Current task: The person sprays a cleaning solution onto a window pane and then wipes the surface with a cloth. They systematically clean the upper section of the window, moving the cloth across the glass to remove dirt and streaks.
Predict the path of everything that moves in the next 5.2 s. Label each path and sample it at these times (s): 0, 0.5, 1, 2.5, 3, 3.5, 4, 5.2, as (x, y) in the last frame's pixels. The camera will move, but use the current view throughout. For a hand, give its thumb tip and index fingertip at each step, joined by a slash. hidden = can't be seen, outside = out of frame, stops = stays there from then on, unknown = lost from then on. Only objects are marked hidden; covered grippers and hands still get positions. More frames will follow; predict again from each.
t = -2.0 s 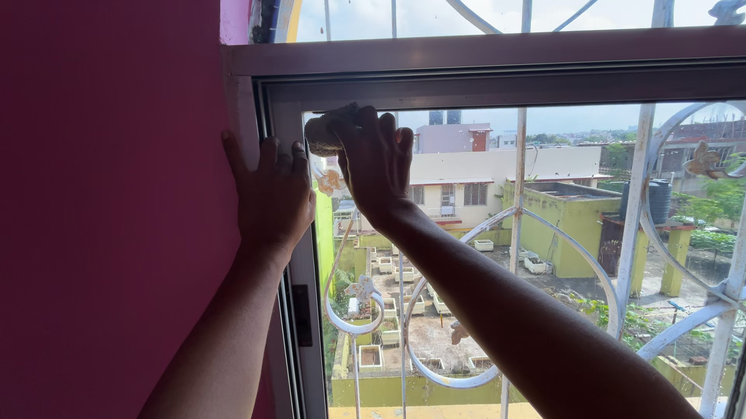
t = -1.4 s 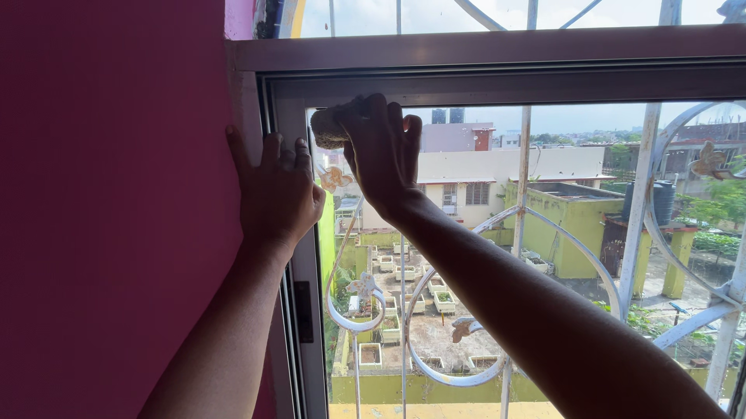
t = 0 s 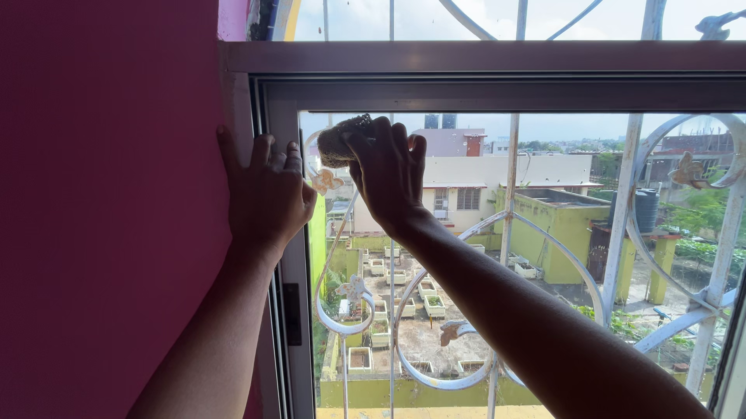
dark scrubbing pad: (345, 140) (343, 136) (340, 127) (340, 127) (339, 120) (346, 127) (353, 139) (374, 138)
right hand: (352, 162)/(348, 135) (350, 158)/(345, 132) (350, 147)/(345, 120) (350, 149)/(345, 119) (349, 140)/(346, 109) (354, 144)/(349, 116) (358, 159)/(357, 134) (380, 159)/(379, 134)

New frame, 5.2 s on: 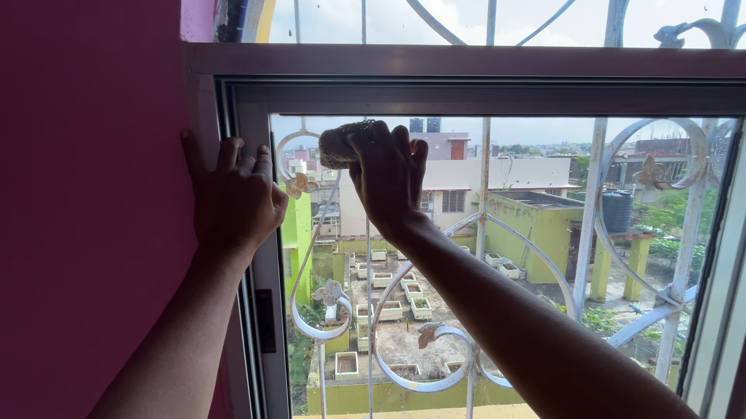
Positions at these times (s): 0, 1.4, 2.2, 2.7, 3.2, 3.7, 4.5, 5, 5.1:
dark scrubbing pad: (346, 144) (359, 142) (352, 133) (347, 136) (342, 142) (334, 141) (326, 140) (322, 134) (321, 144)
right hand: (353, 165)/(351, 140) (362, 164)/(364, 136) (357, 150)/(357, 128) (351, 155)/(349, 129) (346, 165)/(348, 138) (339, 162)/(339, 138) (331, 162)/(331, 134) (328, 150)/(328, 124) (325, 164)/(327, 141)

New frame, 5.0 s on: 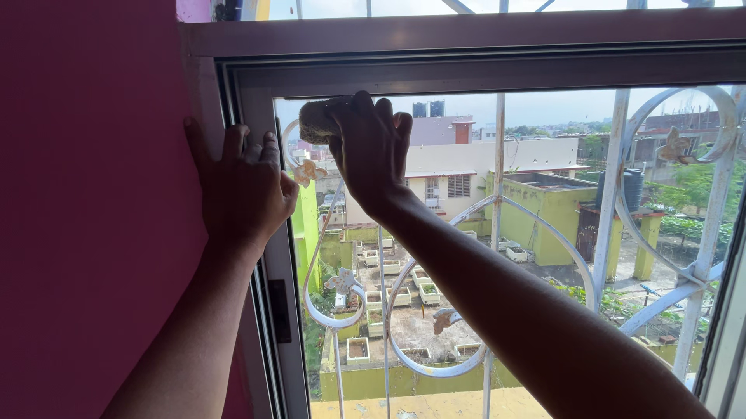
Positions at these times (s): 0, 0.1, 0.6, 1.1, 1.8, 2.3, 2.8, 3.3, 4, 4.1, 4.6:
dark scrubbing pad: (326, 120) (326, 131) (323, 116) (324, 121) (321, 120) (330, 135) (330, 137) (335, 137) (359, 130) (365, 124) (396, 126)
left hand: (279, 171)/(264, 136) (281, 171)/(264, 136) (279, 171)/(265, 135) (283, 175)/(264, 136) (276, 176)/(263, 139) (278, 175)/(266, 138) (284, 179)/(269, 143) (302, 183)/(284, 143) (354, 157)/(354, 117) (365, 158)/(363, 110) (377, 150)/(382, 116)
right hand: (333, 137)/(332, 109) (330, 152)/(332, 128) (330, 135)/(328, 106) (329, 140)/(327, 112) (325, 136)/(322, 108) (333, 155)/(335, 126) (335, 158)/(336, 129) (340, 155)/(335, 124) (372, 151)/(366, 122) (381, 143)/(374, 112) (400, 144)/(395, 114)

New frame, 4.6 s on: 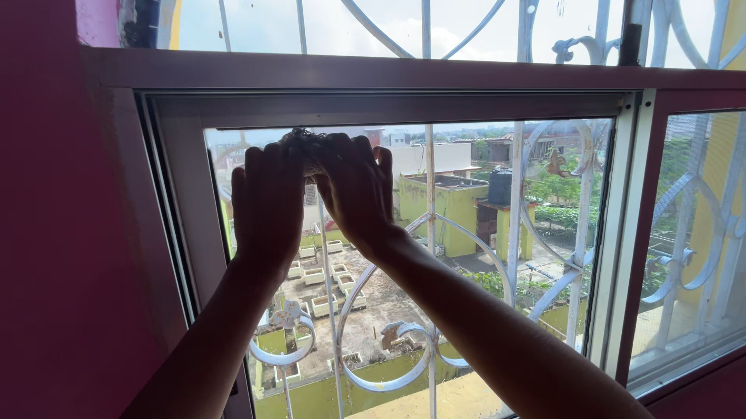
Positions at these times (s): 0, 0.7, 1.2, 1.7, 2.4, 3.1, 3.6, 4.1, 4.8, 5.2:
dark scrubbing pad: (305, 155) (323, 151) (328, 170) (333, 155) (337, 146) (338, 164) (340, 157) (343, 138) (349, 169) (354, 146)
left hand: (288, 180)/(290, 144) (306, 176)/(308, 149) (313, 196)/(314, 171) (314, 175)/(312, 148) (323, 174)/(317, 144) (325, 185)/(322, 165) (327, 182)/(322, 157) (328, 164)/(319, 131) (338, 191)/(334, 170) (339, 165)/(336, 144)
right hand: (312, 173)/(303, 143) (333, 170)/(330, 144) (337, 187)/(335, 165) (341, 175)/(337, 146) (345, 168)/(345, 140) (347, 181)/(346, 158) (348, 174)/(349, 150) (349, 157)/(350, 133) (356, 187)/(355, 165) (361, 165)/(362, 141)

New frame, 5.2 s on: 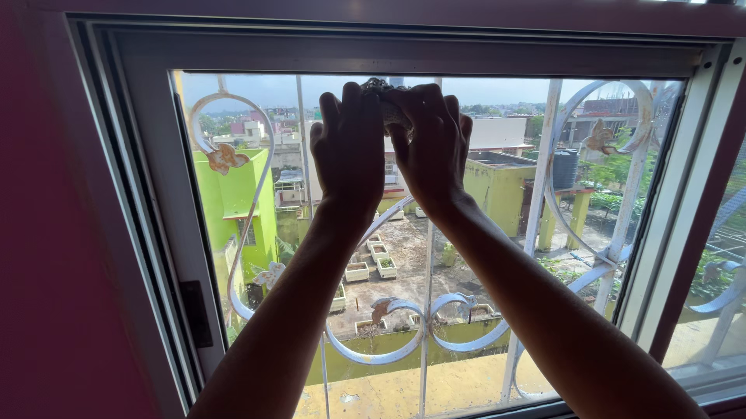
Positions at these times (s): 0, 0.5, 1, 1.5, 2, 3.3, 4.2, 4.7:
dark scrubbing pad: (382, 102) (383, 98) (384, 117) (382, 117) (381, 96) (381, 129) (376, 107) (375, 133)
left hand: (365, 124)/(362, 100) (366, 123)/(364, 87) (371, 133)/(371, 119) (367, 133)/(368, 119) (365, 112)/(369, 86) (363, 150)/(367, 127) (360, 131)/(362, 97) (360, 156)/(360, 133)
right hand: (388, 126)/(391, 97) (387, 119)/(391, 91) (391, 141)/(391, 113) (390, 138)/(389, 113) (390, 117)/(393, 87) (388, 145)/(387, 120) (385, 126)/(382, 99) (382, 152)/(380, 123)

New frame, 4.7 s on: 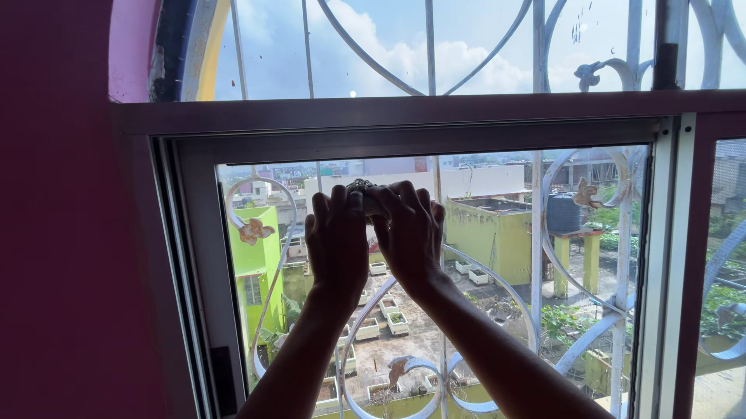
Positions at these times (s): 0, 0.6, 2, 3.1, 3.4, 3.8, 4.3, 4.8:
dark scrubbing pad: (367, 199) (363, 194) (383, 171) (391, 183) (396, 193) (405, 175) (409, 182) (412, 190)
left hand: (355, 219)/(354, 199) (350, 213)/(349, 193) (373, 189)/(369, 157) (384, 198)/(382, 186) (389, 212)/(385, 194) (394, 191)/(392, 172) (398, 198)/(397, 183) (402, 206)/(398, 193)
right hand: (374, 215)/(371, 191) (370, 207)/(367, 189) (388, 187)/(390, 161) (394, 198)/(398, 178) (403, 209)/(402, 190) (407, 191)/(407, 166) (412, 195)/(415, 177) (416, 203)/(416, 185)

